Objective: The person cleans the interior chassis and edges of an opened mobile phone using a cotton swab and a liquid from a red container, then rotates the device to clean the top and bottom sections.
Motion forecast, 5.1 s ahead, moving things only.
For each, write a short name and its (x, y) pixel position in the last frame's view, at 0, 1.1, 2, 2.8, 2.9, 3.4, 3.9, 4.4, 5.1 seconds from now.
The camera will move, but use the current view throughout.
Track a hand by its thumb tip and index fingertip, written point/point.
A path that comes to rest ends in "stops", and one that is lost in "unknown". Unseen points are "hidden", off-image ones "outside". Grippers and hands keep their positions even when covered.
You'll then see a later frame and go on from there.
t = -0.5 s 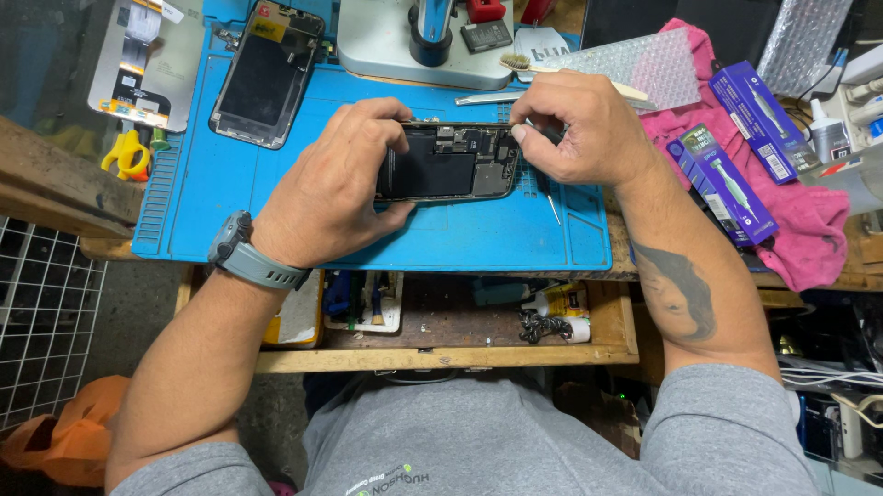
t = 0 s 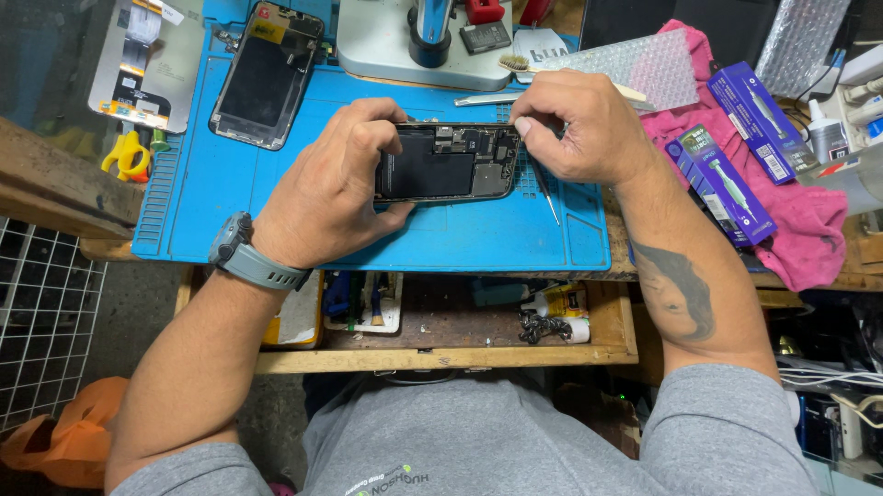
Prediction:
opened phone chassis with exposed battery: (441, 163) (439, 161) (431, 155) (456, 165) (457, 165) (462, 168) stops
left hand: (408, 199)/(390, 144) (407, 200)/(390, 138) (403, 204)/(384, 116) (424, 227)/(357, 134) (425, 230)/(350, 131) (427, 232)/(346, 141) (424, 231)/(337, 135) (425, 235)/(338, 134) (421, 240)/(337, 125)
right hand: (523, 124)/(523, 121) (549, 69)/(533, 68) (505, 192)/(497, 86) (505, 209)/(524, 115) (508, 214)/(526, 115) (506, 222)/(538, 112) (507, 222)/(531, 115) (511, 223)/(532, 114) (521, 229)/(534, 125)

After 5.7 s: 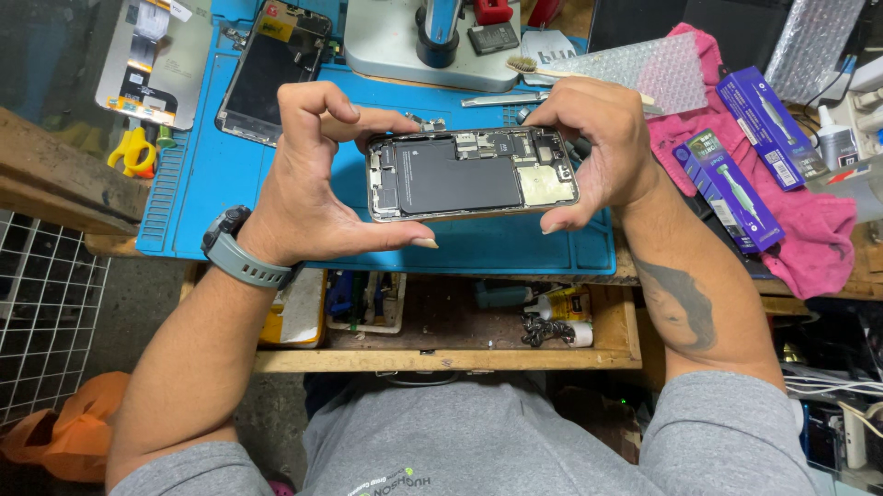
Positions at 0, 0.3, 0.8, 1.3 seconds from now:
opened phone chassis with exposed battery: (470, 174) (475, 167) (480, 161) (478, 156)
left hand: (426, 237)/(354, 118) (415, 221)/(353, 119) (400, 213)/(347, 120) (398, 193)/(349, 113)
right hand: (535, 228)/(542, 130) (544, 218)/(543, 123) (559, 205)/(546, 120) (572, 186)/(539, 131)

